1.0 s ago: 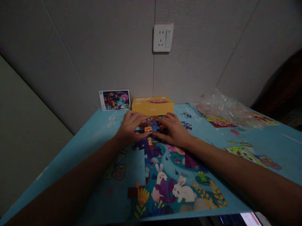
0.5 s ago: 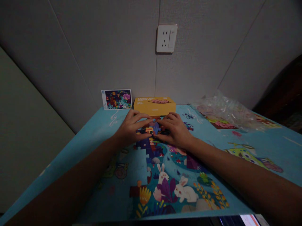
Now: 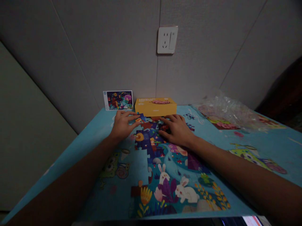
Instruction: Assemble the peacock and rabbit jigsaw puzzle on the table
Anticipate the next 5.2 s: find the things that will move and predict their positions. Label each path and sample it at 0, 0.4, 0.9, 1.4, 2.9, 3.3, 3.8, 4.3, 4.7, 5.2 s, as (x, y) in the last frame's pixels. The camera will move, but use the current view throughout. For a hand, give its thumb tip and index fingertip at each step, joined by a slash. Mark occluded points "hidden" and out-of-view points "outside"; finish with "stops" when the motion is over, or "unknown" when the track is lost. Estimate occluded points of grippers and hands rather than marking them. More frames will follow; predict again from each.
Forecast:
dark puzzle piece with red-pink figure: hidden hidden hidden hidden (157, 128) (146, 128) (147, 129) hidden hidden hidden
left hand: (141, 122)/(140, 117) (141, 122)/(141, 119) (144, 132)/(146, 123) (140, 127)/(138, 114) (150, 136)/(153, 122) (149, 133)/(151, 121) (151, 141)/(149, 120) (153, 146)/(158, 127) (152, 143)/(157, 130) (147, 136)/(151, 123)
right hand: (159, 131)/(158, 118) (161, 131)/(160, 123) (160, 131)/(160, 123) (164, 130)/(160, 123) (158, 133)/(158, 117) (162, 136)/(154, 124) (170, 133)/(164, 118) (165, 133)/(159, 119) (162, 133)/(157, 120) (173, 133)/(167, 126)

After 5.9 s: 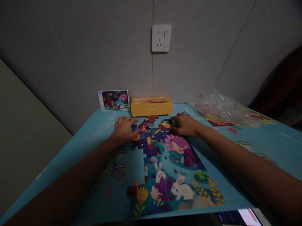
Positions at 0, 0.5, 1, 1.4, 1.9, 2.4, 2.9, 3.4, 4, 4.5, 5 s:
blue puzzle piece with orange mushroom: hidden hidden hidden (128, 122) (132, 125) (135, 126) (142, 133) (142, 146) (137, 156) (137, 158) (138, 159)
left hand: (138, 130)/(138, 121) (127, 131)/(135, 124) (127, 130)/(134, 123) (127, 125)/(132, 122) (137, 125)/(138, 116) (137, 128)/(140, 120) (142, 129)/(142, 122) (145, 138)/(140, 138) (139, 141)/(138, 142) (136, 149)/(135, 146) (132, 157)/(139, 148)
right hand: (171, 126)/(169, 122) (171, 126)/(166, 122) (169, 125)/(165, 123) (168, 125)/(167, 122) (165, 128)/(160, 122) (165, 127)/(160, 122) (161, 128)/(158, 121) (149, 152)/(145, 138) (147, 158)/(143, 154) stops

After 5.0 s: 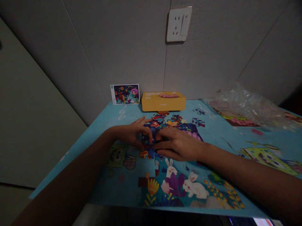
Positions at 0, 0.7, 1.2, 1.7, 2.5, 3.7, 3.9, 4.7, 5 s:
dark navy puzzle piece: (199, 122) (199, 122) (199, 122) (195, 119) (191, 113) (175, 118) (174, 118) hidden hidden
left hand: (142, 150)/(149, 142) (142, 149)/(146, 143) (143, 149)/(146, 143) (149, 140)/(150, 137) (148, 138)/(159, 133) (143, 120)/(144, 119) (152, 126)/(154, 121) (155, 133)/(156, 131) (157, 132)/(160, 132)
right hand: (159, 154)/(152, 149) (159, 152)/(153, 148) (162, 154)/(155, 152) (186, 119)/(184, 115) (189, 110)/(188, 110) (179, 117)/(177, 117) (178, 118)/(176, 118) (171, 124)/(171, 119) (167, 127)/(163, 115)

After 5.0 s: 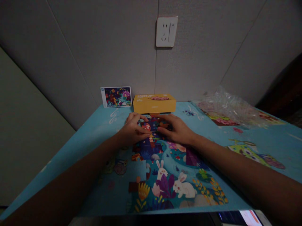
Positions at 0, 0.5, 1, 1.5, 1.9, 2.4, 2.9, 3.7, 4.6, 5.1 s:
dark puzzle piece with red-pink figure: (147, 127) (160, 123) (161, 124) hidden hidden hidden hidden hidden hidden hidden
left hand: (149, 135)/(151, 134) (146, 128)/(147, 128) (145, 129)/(148, 122) (144, 126)/(144, 111) (148, 129)/(150, 115) (150, 136)/(153, 127) (151, 138)/(154, 130) (147, 130)/(150, 130) (146, 134)/(149, 129) (147, 134)/(151, 129)
right hand: (159, 129)/(154, 118) (166, 121)/(161, 119) (166, 123)/(164, 123) (162, 124)/(157, 114) (164, 119)/(159, 118) (164, 119)/(164, 124) (163, 120)/(165, 123) (160, 123)/(155, 122) (186, 115)/(187, 113) (184, 113)/(185, 113)

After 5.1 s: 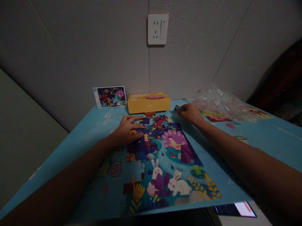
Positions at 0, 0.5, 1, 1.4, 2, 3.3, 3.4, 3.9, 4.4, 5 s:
light blue patterned puzzle piece: (178, 110) (154, 121) (140, 118) (138, 119) (138, 118) (137, 118) hidden hidden hidden hidden
left hand: (142, 134)/(146, 128) (146, 138)/(150, 120) (140, 132)/(142, 118) (141, 132)/(141, 123) (141, 132)/(140, 123) (141, 132)/(141, 119) (142, 134)/(146, 118) (140, 130)/(144, 117) (141, 131)/(142, 119) (144, 137)/(150, 120)
right hand: (179, 111)/(180, 111) (160, 116)/(162, 124) (173, 118)/(171, 115) (173, 127)/(173, 123) (171, 128)/(174, 124) (173, 120)/(172, 118) (170, 115)/(170, 114) (158, 127)/(157, 113) (161, 128)/(159, 119) (156, 125)/(157, 111)

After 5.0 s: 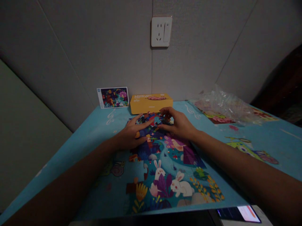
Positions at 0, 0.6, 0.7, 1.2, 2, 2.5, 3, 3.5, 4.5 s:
dark puzzle piece with red-pink figure: (152, 121) (155, 118) (153, 119) (154, 119) (156, 119) (163, 121) stops
orange and teal puzzle piece: hidden hidden hidden hidden hidden (152, 118) (146, 138) (137, 161) (134, 171)
left hand: (146, 138)/(153, 121) (144, 134)/(148, 117) (145, 136)/(152, 118) (144, 135)/(151, 119) (141, 132)/(149, 118) (138, 129)/(145, 116) (141, 136)/(150, 132) (135, 134)/(149, 132) (136, 133)/(149, 132)
right hand: (159, 126)/(160, 112) (161, 123)/(163, 111) (160, 124)/(162, 112) (160, 125)/(160, 114) (162, 124)/(162, 114) (163, 122)/(162, 118) (152, 147)/(148, 146) (140, 174)/(141, 168) (142, 181)/(134, 178)

